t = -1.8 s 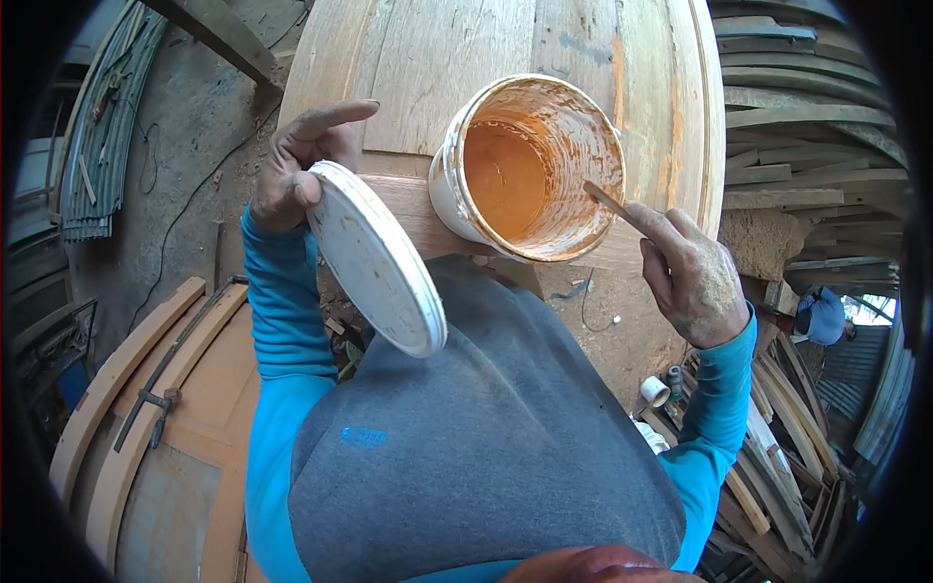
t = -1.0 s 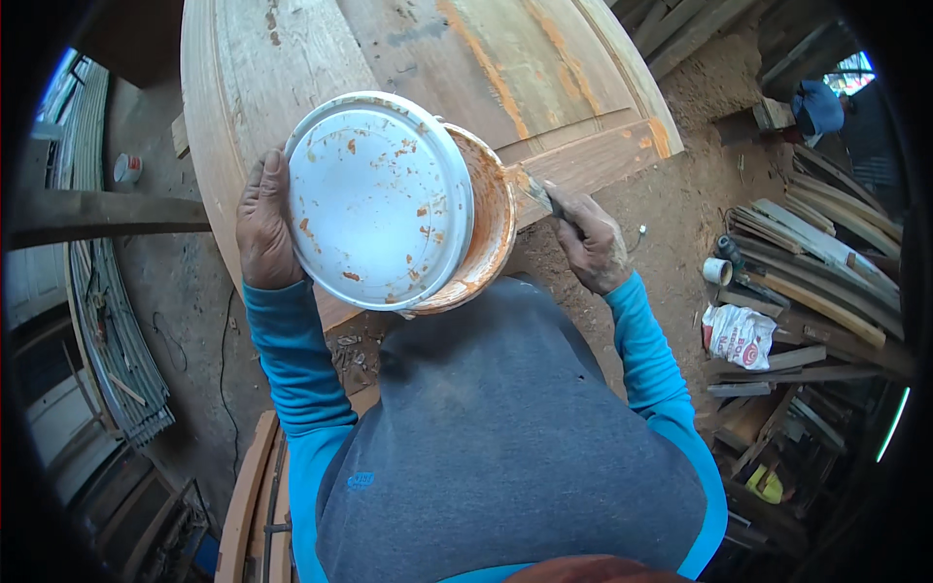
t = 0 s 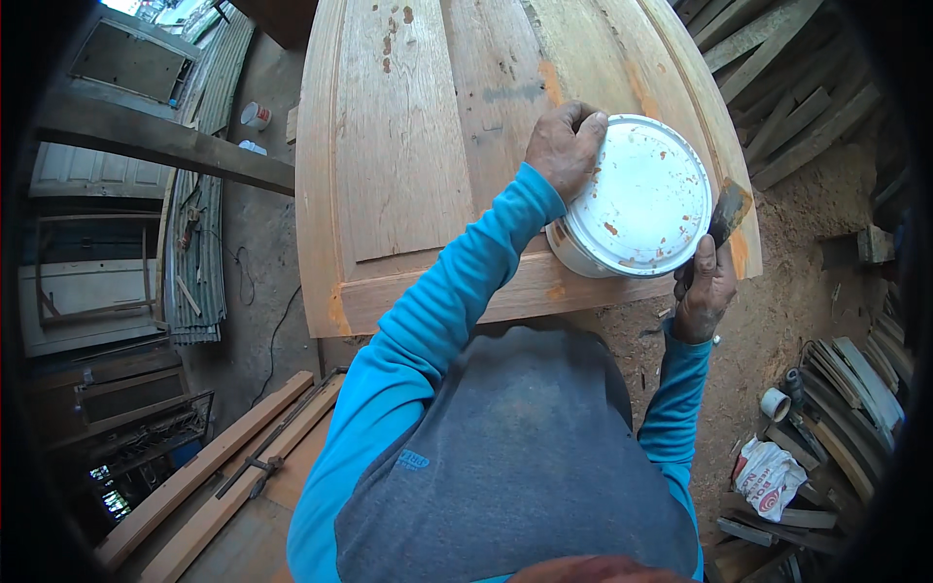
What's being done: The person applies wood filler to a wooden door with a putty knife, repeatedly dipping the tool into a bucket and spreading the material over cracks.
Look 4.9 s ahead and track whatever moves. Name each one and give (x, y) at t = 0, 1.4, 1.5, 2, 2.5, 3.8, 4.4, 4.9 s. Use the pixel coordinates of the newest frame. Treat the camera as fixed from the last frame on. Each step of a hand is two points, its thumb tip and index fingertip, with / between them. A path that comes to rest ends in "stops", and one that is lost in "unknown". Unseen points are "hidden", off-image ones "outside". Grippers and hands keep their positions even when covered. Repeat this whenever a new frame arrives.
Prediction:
round white bucket lid: (639, 195) (639, 202) (631, 199) (631, 199) (631, 199) (631, 199) (631, 199) (441, 226)
metal putty knife: (726, 216) (688, 224) (718, 223) (716, 256) hidden (756, 276) (717, 261) (490, 319)
left hand: (601, 119)/(599, 128) (637, 147)/(597, 94) (583, 159)/(548, 108) (403, 408)/(414, 410) (342, 417)/(358, 429) (405, 226)/(400, 176) (501, 220)/(516, 180) (386, 192)/(435, 161)
right hand: (712, 240)/(691, 234) (714, 270)/(707, 226) (734, 267)/(735, 222) (698, 269)/(722, 236) (658, 273)/(689, 235) (731, 276)/(723, 291) (679, 250)/(691, 254) (438, 294)/(488, 294)

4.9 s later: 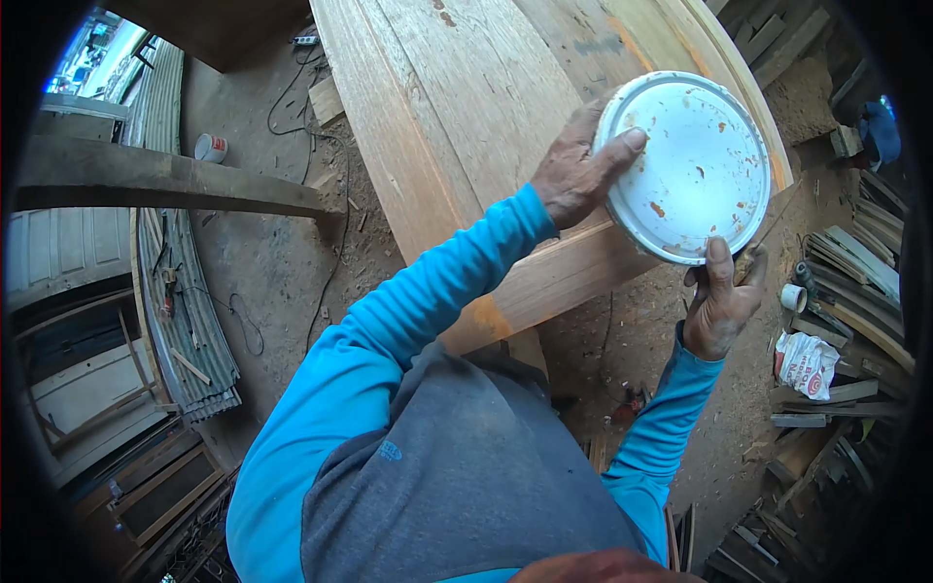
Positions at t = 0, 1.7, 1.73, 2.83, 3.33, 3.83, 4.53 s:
white plastic bucket of orange wood filler: (711, 162) (711, 162) (711, 162) (509, 181) (484, 179) (506, 190) (512, 180)
round white bucket lid: (684, 168) (231, 128) (231, 132) (382, 93) stops
metal putty knife: (761, 240) (441, 119) (413, 127) (519, 100) (548, 87) (409, 157) (414, 159)
left hand: (638, 135)/(624, 105) (243, 190)/(254, 163) (238, 195)/(248, 169) (421, 88)/(437, 91) (322, 164)/(338, 139) (338, 231)/(309, 182) (342, 219)/(312, 167)
right hand: (712, 233)/(726, 225) (460, 131)/(466, 118) (450, 145)/(454, 125) (562, 134)/(561, 112) (615, 157)/(584, 96) (431, 185)/(422, 173) (426, 191)/(420, 182)

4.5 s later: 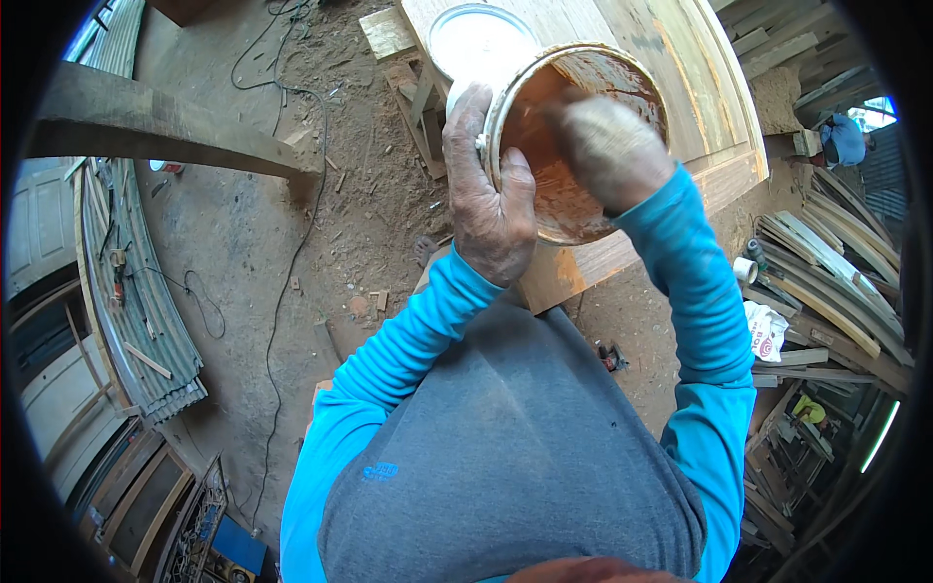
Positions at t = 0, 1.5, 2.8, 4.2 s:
white plastic bucket of orange wood filler: (569, 146) (601, 152) (486, 211) (474, 223)
metal putty knife: (554, 111) (638, 139) (657, 76) (634, 66)
left hand: (507, 156)/(483, 88) (504, 163)/(469, 107) (463, 252)/(430, 227) (462, 266)/(425, 238)
right hand: (564, 145)/(555, 135) (670, 166)/(657, 145) (674, 93)/(657, 73) (656, 61)/(632, 57)

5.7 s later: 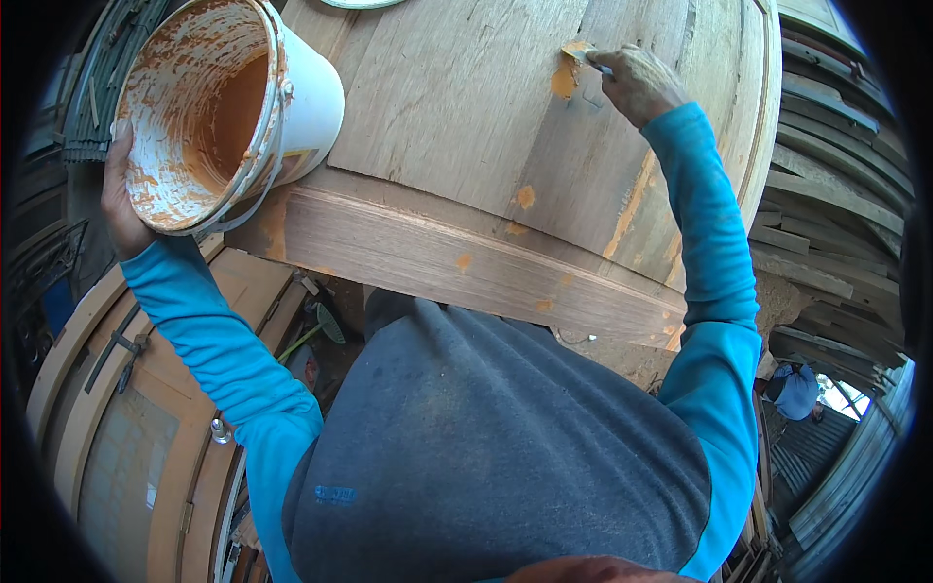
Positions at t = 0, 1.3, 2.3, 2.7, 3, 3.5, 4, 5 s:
white plastic bucket of orange wood filler: (227, 114) (233, 127) (233, 133) (233, 135) stops
metal putty knife: (586, 57) (589, 56) (553, 162) (595, 87) (558, 137) (540, 207) (530, 209) (549, 171)
right hand: (610, 73)/(595, 58) (602, 68)/(591, 54) (574, 198)/(564, 173) (604, 104)/(601, 92) (571, 156)/(589, 164) (565, 233)/(546, 203) (559, 243)/(535, 213) (569, 202)/(556, 174)

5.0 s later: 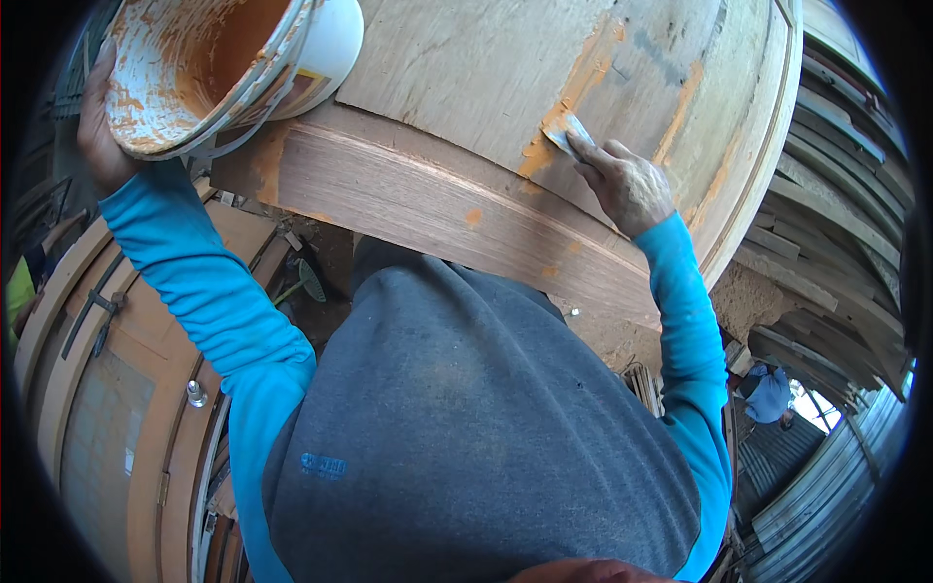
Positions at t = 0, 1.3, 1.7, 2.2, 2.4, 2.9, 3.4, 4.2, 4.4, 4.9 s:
white plastic bucket of orange wood filler: (230, 70) (244, 40) (234, 40) (229, 37) (229, 38) (229, 38) (230, 39) (230, 53) stops
metal putty knife: (569, 136) (577, 152) (582, 132) (607, 23) (580, 42) (613, 64) (609, 106) (636, 39) (641, 44) (643, 18)
left hand: (102, 68)/(125, 33) (127, 34)/outside (111, 54)/(145, 18) (105, 55)/(144, 17) (103, 57)/(144, 17) unknown
right hand: (586, 169)/(576, 140) (579, 170)/(582, 159) (590, 139)/(588, 122) (626, 41)/(623, 33) (608, 65)/(606, 62) (631, 76)/(626, 63) (628, 125)/(618, 107) (652, 71)/(640, 40) (662, 78)/(650, 49) (657, 41)/(651, 32)

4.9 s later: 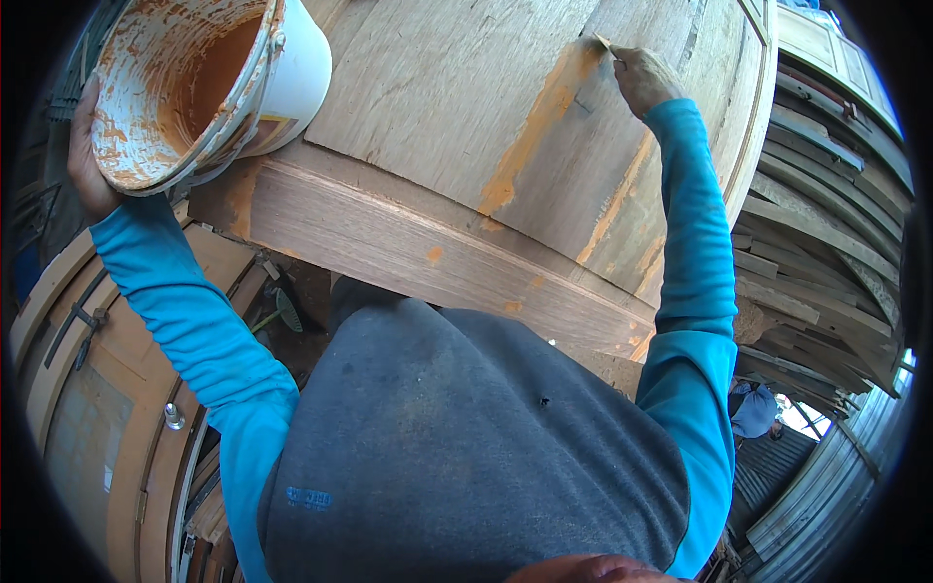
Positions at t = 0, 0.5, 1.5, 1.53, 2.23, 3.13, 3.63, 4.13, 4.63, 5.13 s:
metal putty knife: (608, 48) (600, 67) (586, 102) (585, 103) (578, 115) (581, 123) (570, 120) (607, 67) (580, 89) (601, 64)
right hand: (621, 70)/(616, 61) (616, 92)/(605, 72) (610, 124)/(597, 107) (607, 125)/(594, 108) (584, 142)/(582, 130) (576, 140)/(580, 138) (568, 131)/(574, 130) (607, 75)/(609, 69) (584, 95)/(587, 86) (602, 81)/(604, 69)

